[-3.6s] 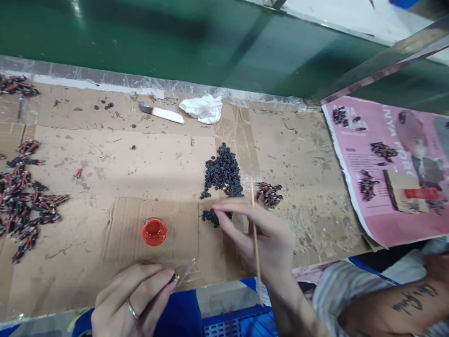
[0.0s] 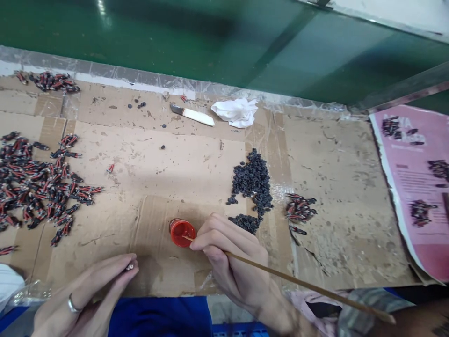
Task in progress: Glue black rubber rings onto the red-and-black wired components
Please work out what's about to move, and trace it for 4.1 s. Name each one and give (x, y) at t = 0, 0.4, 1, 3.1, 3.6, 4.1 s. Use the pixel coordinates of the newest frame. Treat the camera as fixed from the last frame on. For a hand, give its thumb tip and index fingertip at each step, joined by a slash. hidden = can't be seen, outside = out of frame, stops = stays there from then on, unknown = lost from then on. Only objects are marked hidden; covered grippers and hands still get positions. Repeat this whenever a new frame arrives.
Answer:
thin wooden stick: (288, 278) (292, 253) (272, 262) (278, 236) (275, 228) (272, 284)
red-and-black wired component: hidden (180, 279) (193, 275) hidden hidden (220, 296)
black rubber ring: hidden hidden hidden (244, 199) (243, 196) (217, 286)
right hand: (202, 243)/(196, 254) (267, 248)/(235, 263) (246, 259)/(225, 271) (257, 205)/(249, 201) (254, 207)/(245, 200) (219, 284)/(226, 284)

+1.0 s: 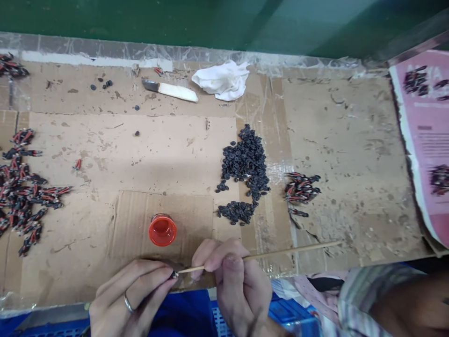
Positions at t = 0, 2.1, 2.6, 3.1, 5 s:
thin wooden stick: (260, 256) (269, 225) (265, 215) (257, 284) (371, 225)
red-and-black wired component: (173, 275) hidden hidden (194, 304) (309, 187)
black rubber ring: hidden (230, 186) (230, 182) (195, 289) hidden
right hand: (230, 255)/(208, 269) (245, 191)/(236, 187) (242, 193)/(232, 186) (201, 284)/(202, 289) (326, 195)/(318, 182)

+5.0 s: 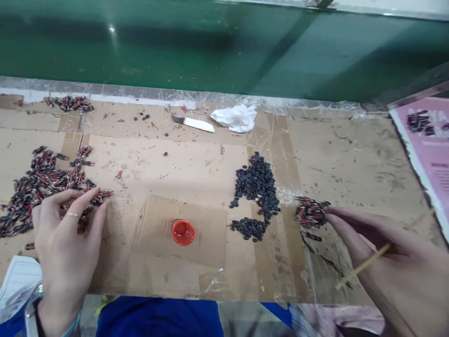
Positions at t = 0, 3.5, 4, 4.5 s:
thin wooden stick: (382, 251) (271, 266) (288, 288) (275, 269)
red-and-black wired component: hidden (203, 268) (203, 272) (208, 276)
left hand: (106, 204)/(97, 187) (203, 279)/(206, 268) (200, 283)/(201, 268) (206, 284)/(210, 272)
right hand: (337, 219)/(331, 208) (241, 240)/(237, 235) (263, 248)/(245, 232) (244, 248)/(239, 236)

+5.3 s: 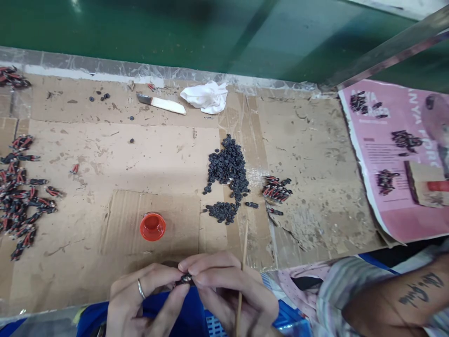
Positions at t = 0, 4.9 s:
left hand: (182, 288)/(187, 280) (153, 286)/(157, 270)

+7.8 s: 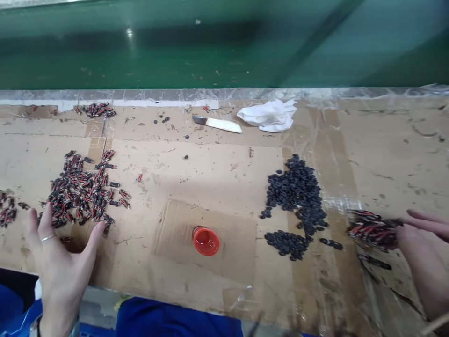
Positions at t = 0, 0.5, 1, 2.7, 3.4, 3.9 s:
thin wooden stick: hidden hidden (347, 301) (320, 266) (306, 282) outside
bunch of red-and-black wired components: (83, 197) (106, 199) (113, 201) stops
left hand: (101, 225)/(54, 204) (144, 241)/(109, 210) (135, 230)/(130, 218) unknown

